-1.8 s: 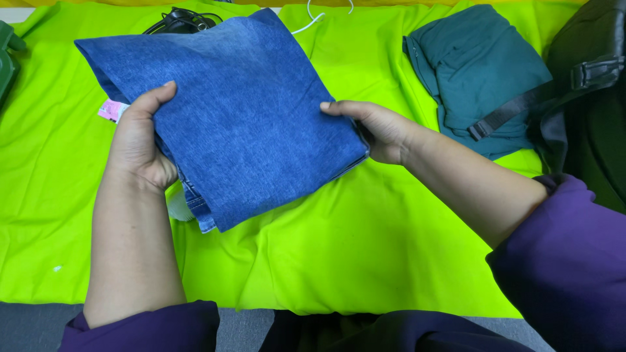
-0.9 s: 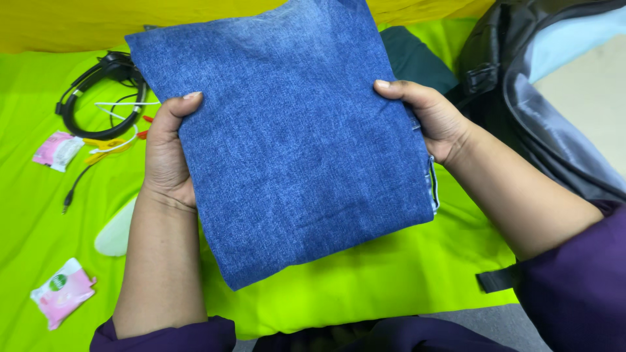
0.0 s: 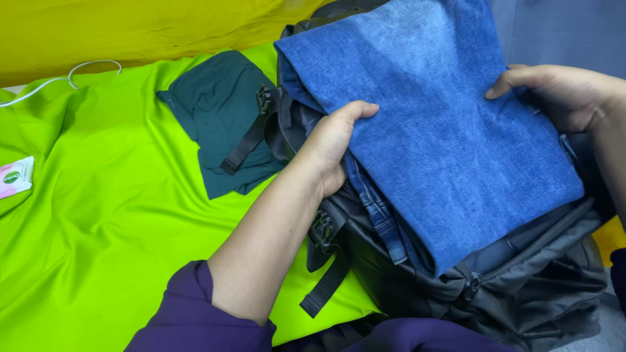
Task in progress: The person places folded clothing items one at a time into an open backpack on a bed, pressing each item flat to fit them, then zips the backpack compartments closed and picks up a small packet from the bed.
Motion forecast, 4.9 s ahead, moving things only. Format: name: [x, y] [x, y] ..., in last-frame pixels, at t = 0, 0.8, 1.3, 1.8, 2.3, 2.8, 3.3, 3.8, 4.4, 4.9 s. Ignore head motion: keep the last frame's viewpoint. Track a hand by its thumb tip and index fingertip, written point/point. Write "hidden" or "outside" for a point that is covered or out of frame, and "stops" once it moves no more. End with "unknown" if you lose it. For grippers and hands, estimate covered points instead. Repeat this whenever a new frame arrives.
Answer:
folded blue jeans: [435, 127] [425, 123] [420, 128] [424, 126] [426, 122] [432, 131] [418, 130] [422, 121] [424, 110] [426, 114]
black backpack: [460, 196] [433, 172] [427, 185] [436, 182] [442, 189] [436, 178] [422, 164] [423, 158] [414, 152] [415, 155]
left hand: [371, 106]/[387, 116] [351, 220]/[319, 188] [373, 268]/[346, 226] [372, 269]/[365, 243] [394, 257]/[388, 233] [329, 112]/[337, 58] [298, 103]/[292, 72] [284, 76]/[288, 64] [320, 14]/[312, 26] [343, 51]/[340, 3]
right hand: [486, 93]/[489, 86] [359, 146]/[343, 109] [366, 172]/[344, 129] [422, 231]/[378, 173] [399, 246]/[366, 197] [380, 146]/[363, 114] [332, 88]/[339, 44] [335, 121]/[329, 84] [312, 113]/[305, 85] outside

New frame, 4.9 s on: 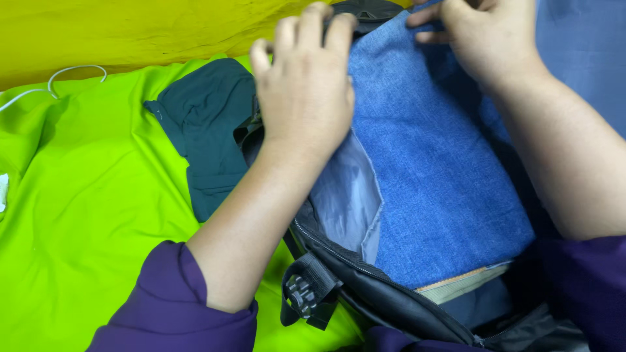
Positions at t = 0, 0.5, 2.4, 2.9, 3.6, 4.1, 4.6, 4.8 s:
folded blue jeans: [440, 147] [458, 154] [452, 146] [444, 149] [437, 153] [440, 155] [431, 157] [431, 160]
left hand: [350, 76]/[348, 25] [486, 126]/[493, 42] [487, 121]/[463, 64] [485, 106]/[450, 60] [478, 102]/[442, 58] [455, 91]/[442, 43] [454, 100]/[437, 48] [456, 103]/[436, 52]

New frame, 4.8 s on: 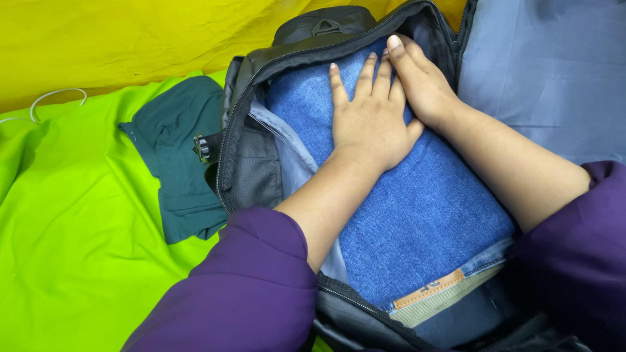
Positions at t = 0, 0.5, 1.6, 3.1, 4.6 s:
folded blue jeans: [396, 181] [398, 176] [388, 178] [382, 188] [377, 190]
left hand: [420, 119]/[397, 65] [435, 184]/[388, 99] [315, 127]/[268, 117] [389, 207]/[344, 108] [375, 211]/[349, 118]
right hand: [385, 27]/[382, 21] [384, 38]/[382, 13] [352, 118]/[368, 63] [360, 145]/[363, 91] [358, 173]/[371, 116]

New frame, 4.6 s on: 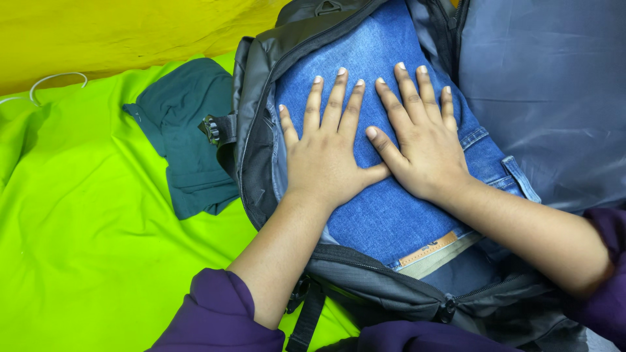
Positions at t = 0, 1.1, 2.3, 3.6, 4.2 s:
folded blue jeans: [391, 142] [387, 143] [391, 143] [315, 121] [315, 121]
left hand: [386, 170]/[362, 81] [392, 235]/[356, 102] [386, 217]/[362, 119] [57, 224]/[28, 183] [25, 269]/outside
right hand: [371, 133]/[381, 81] [372, 139]/[372, 96] [363, 146]/[370, 93] [19, 206]/[30, 141] [56, 235]/[61, 200]

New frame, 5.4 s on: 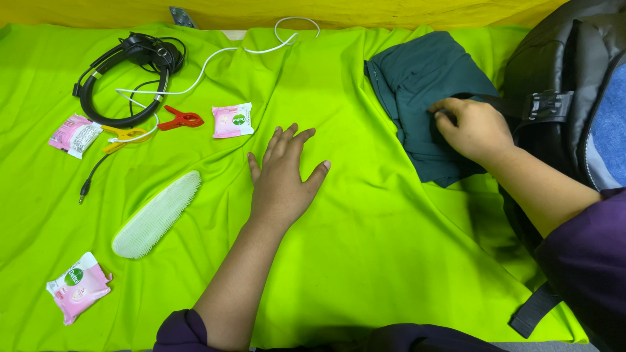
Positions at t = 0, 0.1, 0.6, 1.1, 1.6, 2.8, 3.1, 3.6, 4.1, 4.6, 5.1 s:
folded dark teal garment: [430, 103] [430, 103] [434, 110] [402, 96] [339, 166] outside outside outside outside outside outside
black backpack: [569, 122] [569, 122] [569, 122] [569, 122] [569, 122] [569, 122] outside outside outside outside outside
left hand: [324, 167]/[307, 132] [325, 167]/[307, 132] [325, 164]/[308, 129] [359, 122]/[331, 93] [326, 140]/[343, 124] outside outside outside outside outside [588, 142]/[600, 105]
right hand: [424, 113]/[420, 91] [431, 115]/[440, 65] [424, 99]/[474, 87] [388, 91]/[417, 31] [357, 140]/[345, 117] outside outside outside outside outside outside

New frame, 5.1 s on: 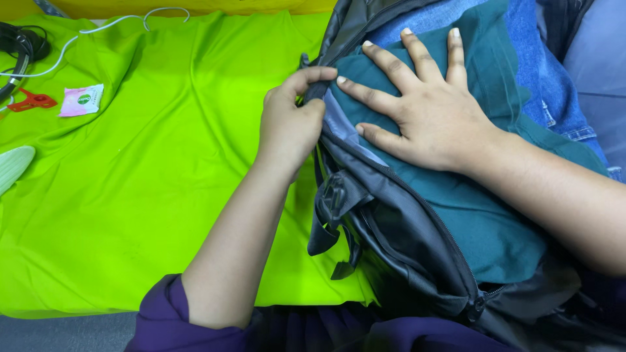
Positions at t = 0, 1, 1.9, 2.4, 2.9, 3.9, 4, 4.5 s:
folded dark teal garment: [465, 147] [506, 164] [512, 161] stops
black backpack: [465, 181] [461, 173] [473, 176] [476, 180] [468, 180] [461, 174] [463, 171] [464, 167]
left hand: [326, 98]/[333, 64] [469, 128]/[406, 54] [449, 115]/[385, 59] [429, 127]/[449, 56] [423, 130]/[437, 63] [412, 116]/[429, 70] [412, 116]/[429, 70] [424, 90]/[425, 74]
right hand: [358, 134]/[340, 81] [425, 74]/[401, 64] [591, 43]/[595, 17] outside outside outside outside [480, 136]/[529, 41]

